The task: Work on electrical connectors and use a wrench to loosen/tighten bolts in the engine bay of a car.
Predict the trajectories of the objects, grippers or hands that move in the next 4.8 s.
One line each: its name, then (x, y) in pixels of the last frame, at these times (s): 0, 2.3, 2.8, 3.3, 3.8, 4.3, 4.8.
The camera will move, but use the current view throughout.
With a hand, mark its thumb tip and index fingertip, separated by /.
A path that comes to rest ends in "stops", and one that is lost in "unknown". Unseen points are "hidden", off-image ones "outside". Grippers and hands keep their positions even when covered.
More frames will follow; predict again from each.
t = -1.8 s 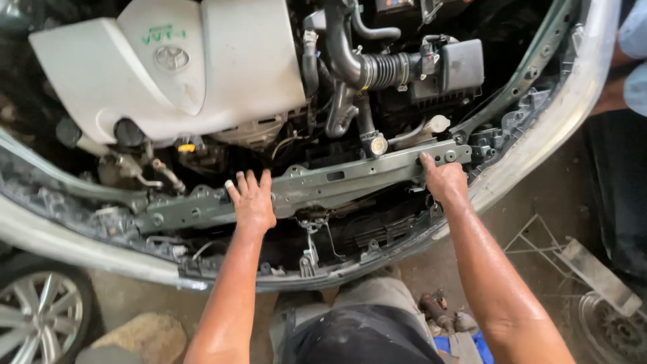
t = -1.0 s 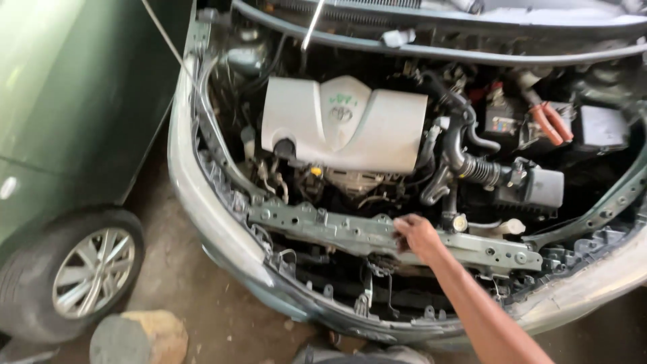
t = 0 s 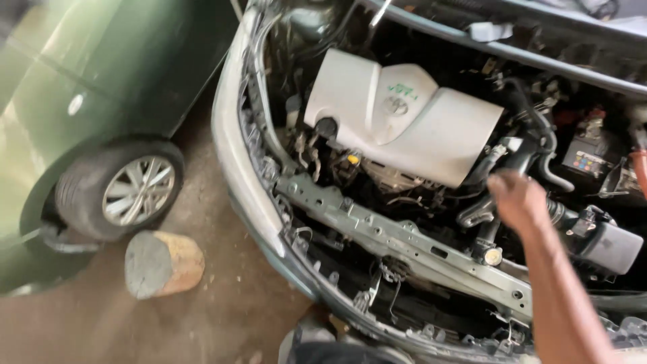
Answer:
left hand: (258, 345)/(256, 346) (262, 305)/(260, 294) (310, 223)/(310, 199) (307, 221)/(325, 189) (309, 220)/(329, 191) (405, 265)/(421, 227) (414, 268)/(431, 221)
right hand: (492, 178)/(498, 175) outside unknown

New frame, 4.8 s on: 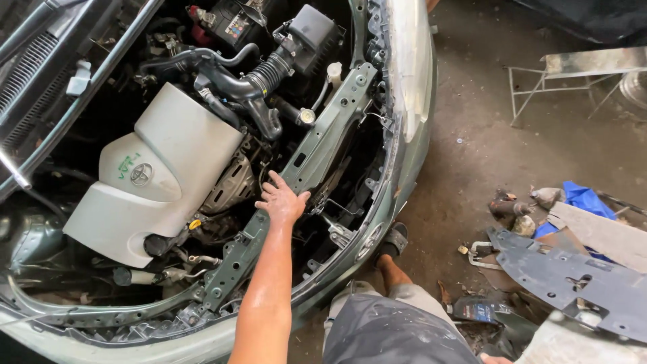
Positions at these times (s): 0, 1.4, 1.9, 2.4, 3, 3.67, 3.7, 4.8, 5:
left hand: (308, 194)/(267, 172) (318, 193)/(279, 170) (334, 162)/(296, 145) (336, 152)/(311, 148) (331, 156)/(298, 145) (299, 214)/(268, 208) (300, 214)/(267, 208) (231, 288)/(204, 291) (225, 288)/(199, 291)
right hand: (479, 345)/(478, 354) (456, 243)/(461, 232) (323, 113)/(317, 97) (312, 126)/(300, 109) (314, 130)/(306, 115) (312, 130)/(304, 114) (313, 130)/(305, 114) (271, 228)/(277, 225) (258, 232)/(268, 227)

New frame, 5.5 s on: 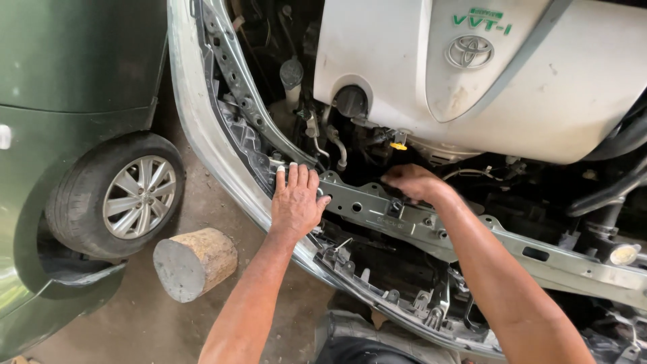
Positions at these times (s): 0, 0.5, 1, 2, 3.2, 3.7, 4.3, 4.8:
right hand: (382, 181)/(385, 179) (356, 188)/(356, 187) (337, 174)/(337, 174) (340, 183)/(332, 186) (351, 174)/(349, 173) (332, 168)/(333, 172) (337, 171)/(335, 169) (337, 169)/(338, 169)

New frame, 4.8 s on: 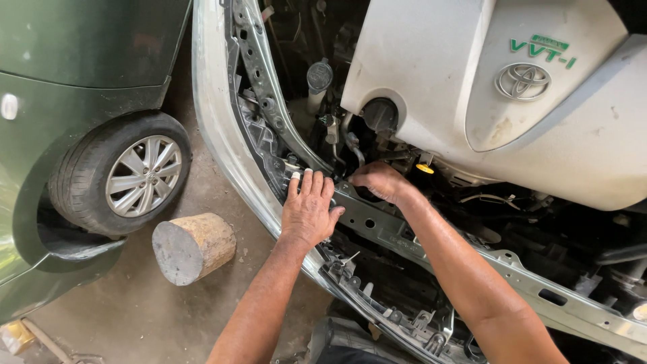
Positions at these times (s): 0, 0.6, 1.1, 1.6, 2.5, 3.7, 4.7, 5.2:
right hand: (351, 181)/(352, 180) (351, 188)/(346, 174) (387, 194)/(383, 193) (401, 198)/(394, 192) (395, 201)/(389, 195) (403, 205)/(408, 206) (481, 239)/(478, 232) (489, 241)/(488, 237)

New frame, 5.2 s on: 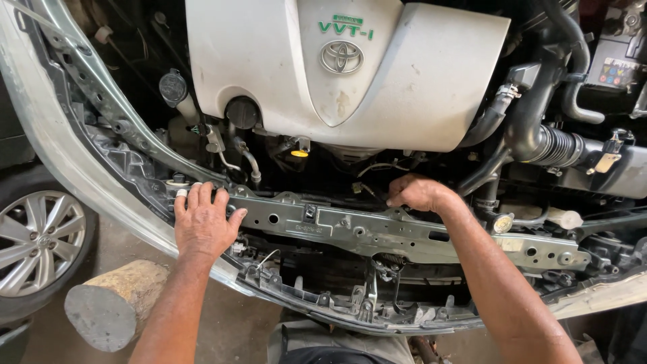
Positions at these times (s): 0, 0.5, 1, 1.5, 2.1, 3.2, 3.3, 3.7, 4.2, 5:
yellow wiring connector with gray sensor: (357, 188) (357, 188) (362, 192) (351, 206) (368, 215) (398, 217) (393, 221) (379, 223) (374, 233) (373, 230)
left hand: (244, 210)/(222, 192) (245, 210)/(223, 193) (245, 210)/(223, 195) (246, 213)/(225, 198) (300, 234)/(287, 211) (361, 259)/(359, 234) (355, 256)/(355, 229) (365, 248)/(373, 223) (369, 248)/(376, 221) (358, 253)/(344, 204)
right hand: (390, 204)/(392, 201) (382, 200)/(391, 194) (361, 199)/(378, 194) (362, 214)/(363, 201) (379, 232)/(375, 217) (408, 243)/(416, 222) (406, 244)/(412, 222) (393, 242)/(393, 222) (423, 278)/(434, 259) (517, 141)/(519, 121)

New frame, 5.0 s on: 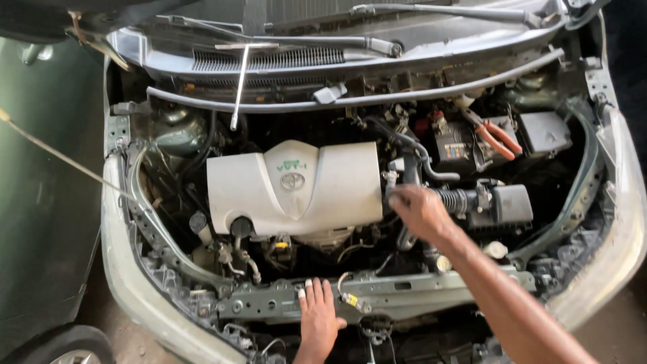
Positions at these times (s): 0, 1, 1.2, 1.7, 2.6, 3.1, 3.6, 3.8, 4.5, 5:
yellow wiring connector with gray sensor: (355, 301) (355, 301) (355, 301) (362, 303) (366, 292) (366, 291) (360, 290) stops
small metal bolt: hidden (371, 98) (380, 181) (380, 315) hidden hidden hidden hidden hidden hidden
left hand: (345, 323)/(324, 280) (344, 319)/(323, 282) (343, 315)/(322, 275) (356, 314)/(356, 289) (355, 296)/(356, 287) (355, 298)/(356, 288) (354, 303)/(352, 283) (353, 303)/(352, 282) (353, 293)/(350, 282) (351, 292)/(349, 282)
right hand: (395, 200)/(394, 191) (376, 105)/(378, 99) (383, 187)/(385, 183) (383, 321)/(386, 321) (375, 287)/(375, 296) (373, 286)/(376, 294) (367, 288)/(374, 287) stops

